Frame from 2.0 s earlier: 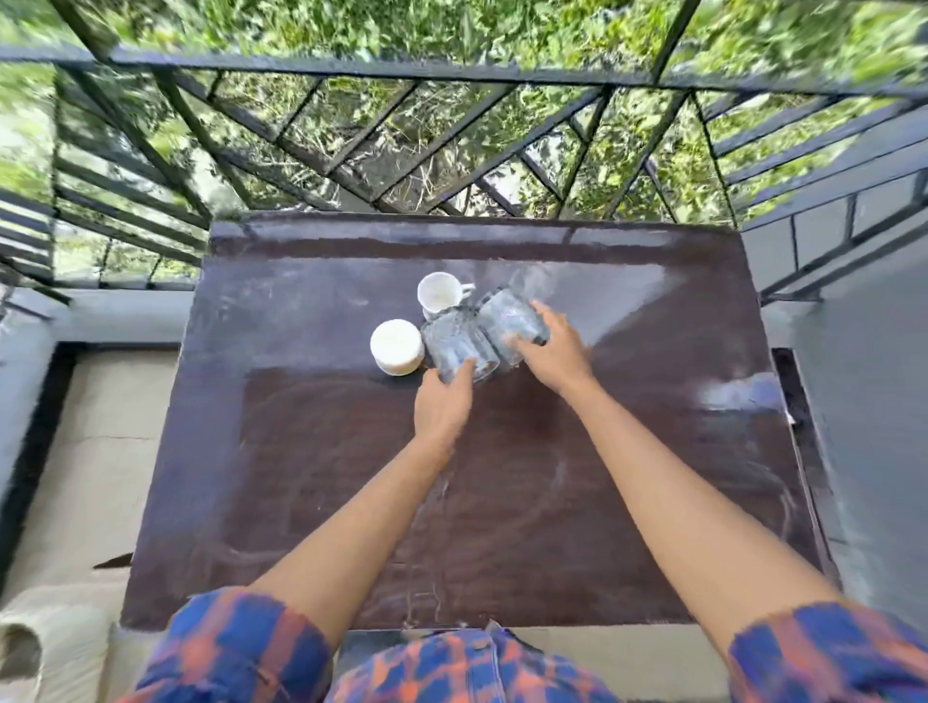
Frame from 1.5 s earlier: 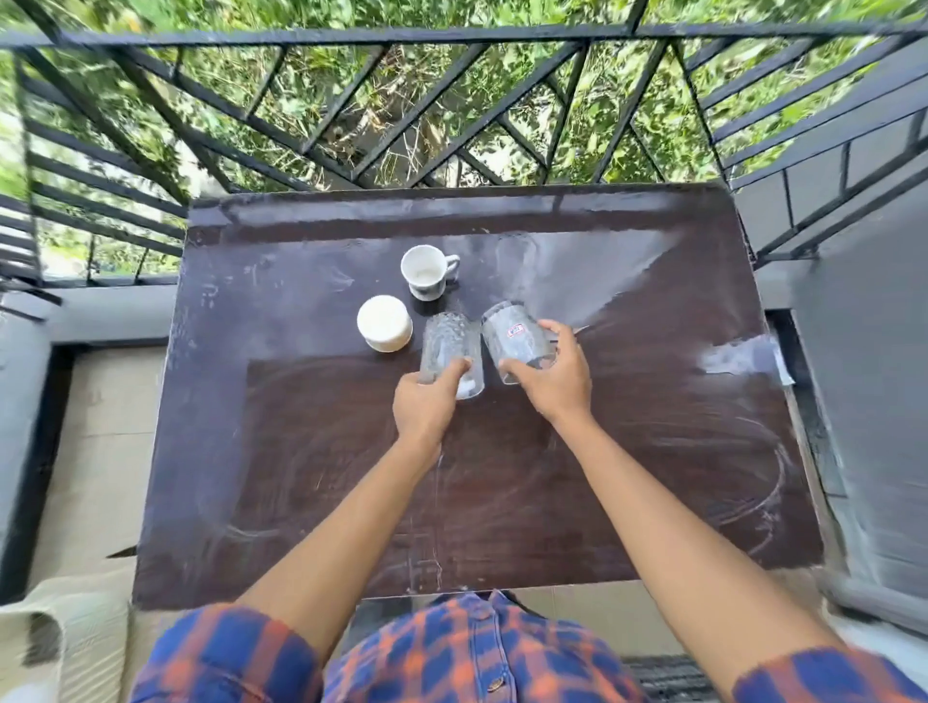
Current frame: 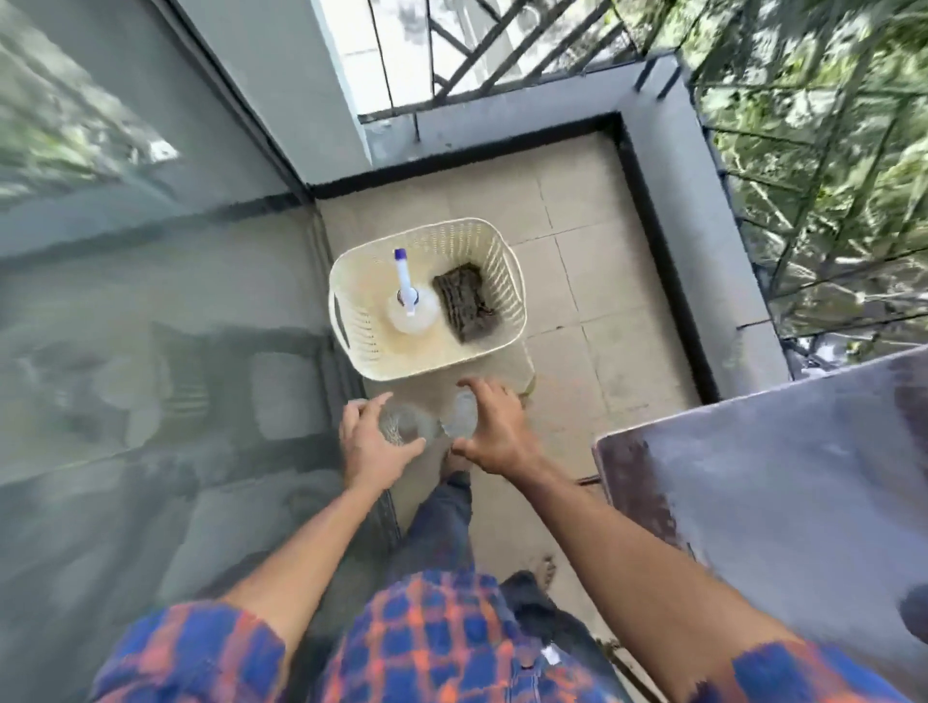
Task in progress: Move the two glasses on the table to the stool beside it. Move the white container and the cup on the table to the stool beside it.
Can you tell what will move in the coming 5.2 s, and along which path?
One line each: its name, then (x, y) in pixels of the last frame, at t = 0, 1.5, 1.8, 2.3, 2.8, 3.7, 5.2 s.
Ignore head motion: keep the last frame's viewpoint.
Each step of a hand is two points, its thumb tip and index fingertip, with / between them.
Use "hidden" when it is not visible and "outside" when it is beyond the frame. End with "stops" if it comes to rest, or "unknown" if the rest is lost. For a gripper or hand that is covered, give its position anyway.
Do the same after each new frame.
clear glass mug: (406, 423) (403, 395) (403, 397) (400, 397) (394, 392) stops
clear glass mug: (460, 413) (445, 389) (446, 389) (447, 383) stops
round white container: outside outside outside outside outside outside (460, 426)
white cup with handle: outside outside outside outside outside outside (564, 449)
left hand: (423, 442)/(390, 399) (426, 415)/(395, 375) (425, 420)/(390, 376) (415, 425)/(381, 381) (456, 408)/(457, 391) outside (480, 452)/(447, 402)
right hand: (454, 442)/(463, 383) (446, 416)/(434, 372) (435, 421)/(448, 364) (445, 415)/(469, 358) (528, 429)/(530, 411) outside (547, 462)/(575, 437)

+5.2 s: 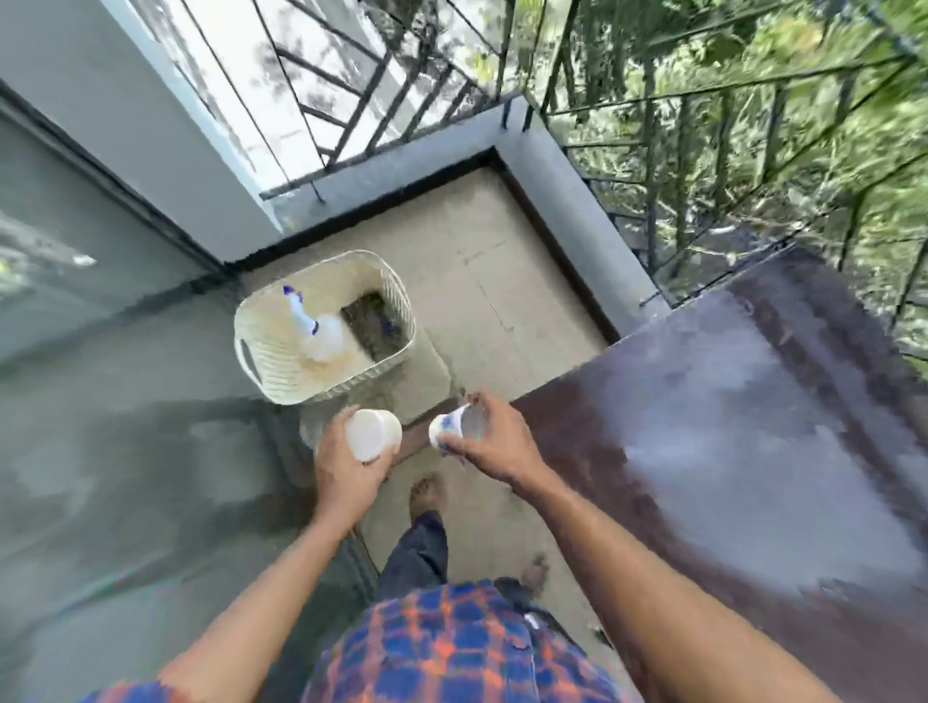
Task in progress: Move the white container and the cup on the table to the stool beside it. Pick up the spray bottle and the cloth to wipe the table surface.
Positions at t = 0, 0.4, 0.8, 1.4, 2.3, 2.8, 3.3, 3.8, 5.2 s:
round white container: (373, 435) (359, 415) (353, 407) (369, 399) (409, 372) stops
white cup with handle: (457, 428) (419, 384) (410, 378) (400, 371) hidden hidden hidden hidden hidden
white spray bottle with blue nozzle: (318, 332) (318, 332) (318, 332) (318, 332) (318, 332) (318, 332) (318, 332) (318, 332) (339, 326)
dark checkered cloth: (373, 325) (373, 325) (373, 325) (373, 325) (373, 325) (373, 325) (373, 325) (361, 313) (540, 342)
left hand: (393, 452)/(356, 416) (384, 431)/(346, 403) (375, 426)/(341, 397) (379, 403)/(355, 392) (365, 432)/(348, 415) (352, 423)/(350, 414) (306, 380)/(294, 361) (314, 348)/(271, 311) (336, 256)/(332, 246)
right hand: (441, 441)/(461, 414) (406, 392)/(424, 372) (407, 397)/(415, 369) (400, 373)/(406, 366) (388, 386)/(424, 344) (389, 393)/(434, 349) (396, 347)/(389, 330) (356, 339)/(357, 321) (540, 360)/(543, 315)

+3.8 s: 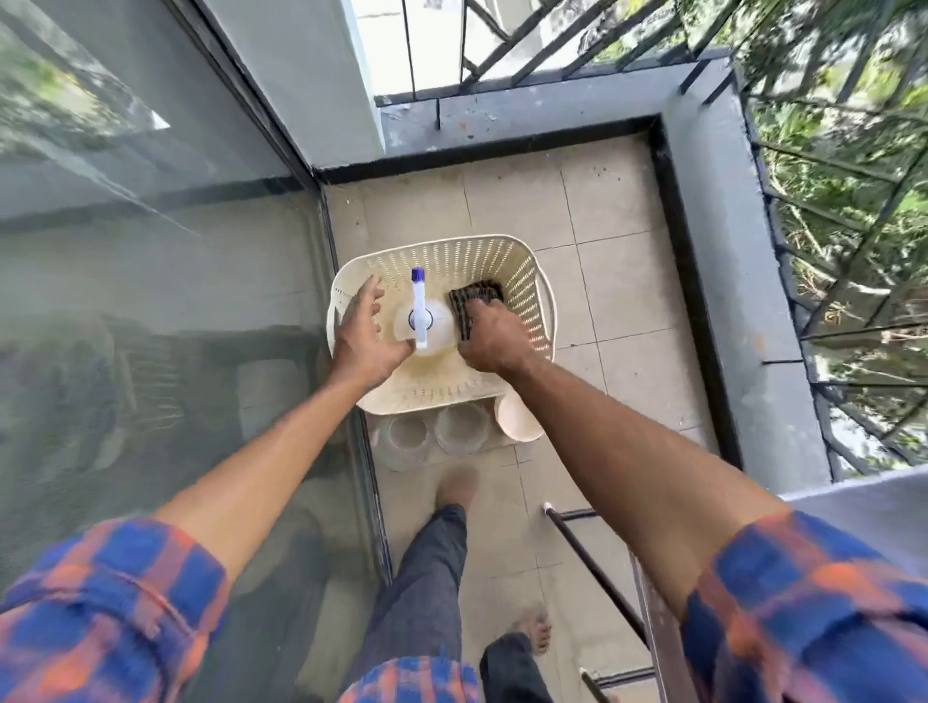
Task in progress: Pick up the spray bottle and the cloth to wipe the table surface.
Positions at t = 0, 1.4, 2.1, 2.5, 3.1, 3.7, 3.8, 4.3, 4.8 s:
white spray bottle with blue nozzle: (422, 319) (516, 398) outside outside (526, 629) (548, 603) (555, 610) (628, 644) (711, 632)
dark checkered cloth: (476, 304) (741, 462) (757, 589) (654, 545) (696, 485) (837, 552) (738, 510) (883, 543) (805, 522)
left hand: (419, 344)/(378, 280) (563, 308)/(549, 279) (634, 624)/(638, 633) (648, 621)/(631, 615) (639, 546)/(608, 546) (666, 520)/(646, 542) (671, 527)/(655, 547) (759, 557)/(724, 576) (856, 543)/(811, 541)
right hand: (468, 344)/(472, 319) (762, 515)/(783, 448) (745, 644)/(787, 600) (631, 611)/(636, 558) (681, 524)/(690, 483) (815, 575)/(849, 543) (723, 553)/(742, 510) (880, 579)/(903, 540) (814, 583)/(816, 535)

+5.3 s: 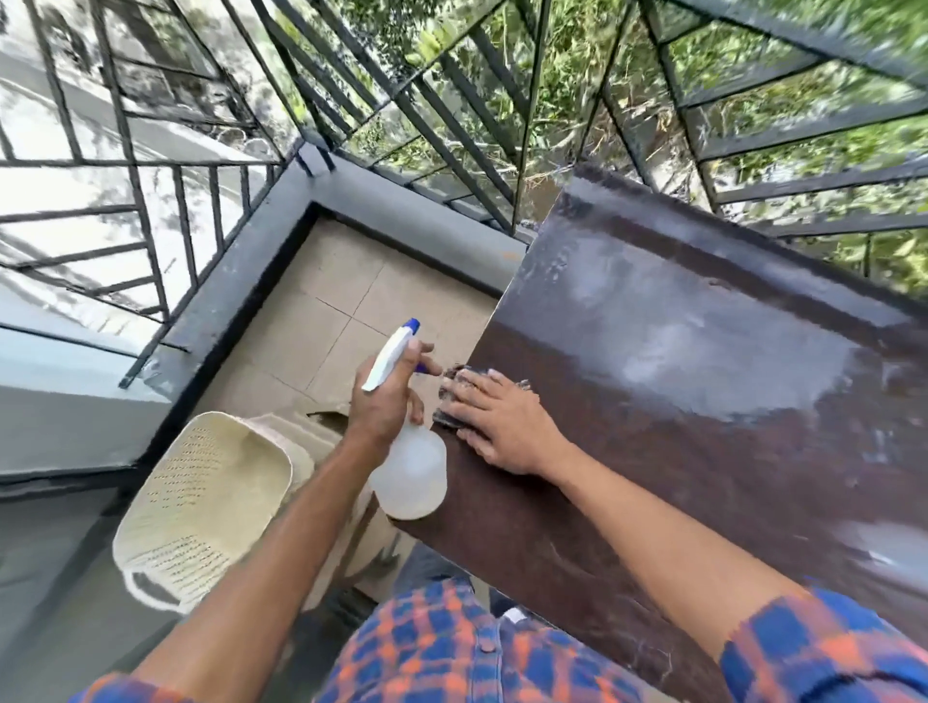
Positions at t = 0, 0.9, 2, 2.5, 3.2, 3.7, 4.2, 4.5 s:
white spray bottle with blue nozzle: (406, 452) (428, 315) (472, 322) (470, 343) (466, 419) (455, 507) (441, 572) (428, 621)
dark checkered cloth: (464, 397) (514, 285) (574, 250) (732, 296) (707, 338) (691, 445) (512, 531) (679, 526)
left hand: (413, 340)/(429, 351) (465, 218)/(473, 243) (535, 230)/(538, 259) (540, 245)/(542, 275) (547, 328)/(548, 348) (539, 414)/(529, 441) (521, 470)/(514, 495) (509, 518)/(497, 532)
right hand: (464, 433)/(446, 410) (509, 311)/(499, 285) (546, 268)/(568, 233) (689, 287)/(730, 278) (663, 340)/(701, 320) (659, 469)/(680, 430) (496, 583)/(488, 531) (647, 548)/(670, 505)

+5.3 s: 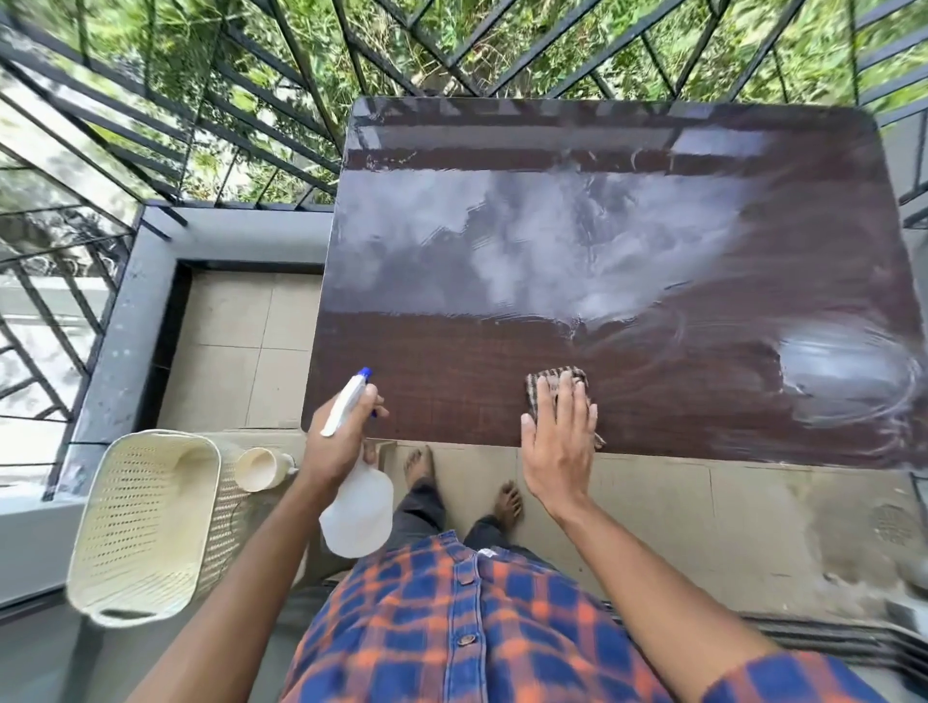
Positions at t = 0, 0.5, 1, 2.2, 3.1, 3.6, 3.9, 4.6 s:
white spray bottle with blue nozzle: (355, 496) (375, 464) (360, 459) (341, 465) (309, 511) (295, 523) (274, 523) (235, 442)
dark checkered cloth: (557, 391) (611, 402) (428, 366) (461, 365) (416, 380) (413, 354) (337, 397) (327, 287)
left hand: (370, 386)/(380, 405) (399, 362)/(407, 381) (378, 359)/(387, 376) (348, 362)/(361, 379) (297, 409)/(311, 418) (277, 424)/(295, 433) (253, 427)/(271, 435) (226, 347)/(244, 360)
right hand: (531, 420)/(546, 386) (584, 430)/(605, 392) (426, 407)/(415, 363) (463, 395)/(471, 353) (439, 402)/(423, 370) (437, 375)/(421, 343) (365, 411)/(337, 383) (347, 293)/(322, 273)

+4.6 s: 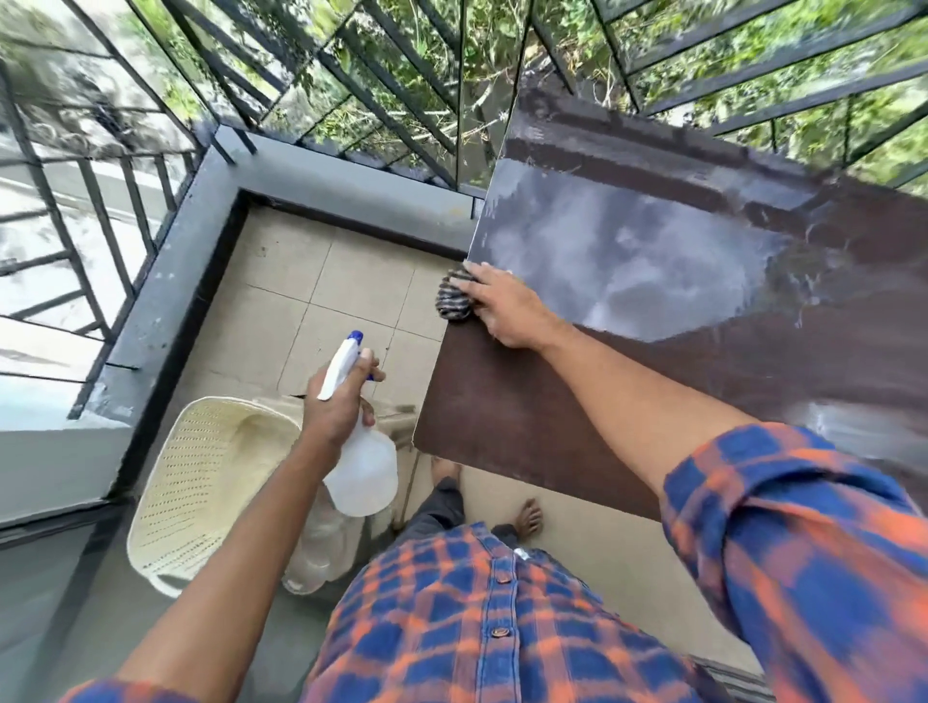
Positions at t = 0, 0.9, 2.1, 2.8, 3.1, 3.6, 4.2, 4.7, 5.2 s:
white spray bottle with blue nozzle: (360, 455) (427, 218) (652, 380) (707, 489) (709, 508) (675, 508) (669, 531) (804, 562) (924, 595)
dark checkered cloth: (460, 294) (558, 112) (846, 341) (895, 427) (674, 441) (866, 516) (871, 543) (858, 531) outside
left hand: (366, 351)/(376, 365) (484, 127)/(467, 162) (726, 290)/(694, 312) (760, 394)/(752, 406) (765, 409)/(761, 421) (738, 418)/(733, 427) (744, 444)/(727, 452) (862, 472)/(853, 482) outside
right hand: (481, 307)/(456, 277) (564, 143)/(571, 94) (832, 360)/(865, 342) (874, 446)/(910, 430) (675, 475)/(674, 431) (847, 539)/(881, 525) (867, 571)/(895, 551) (857, 562)/(873, 526) outside

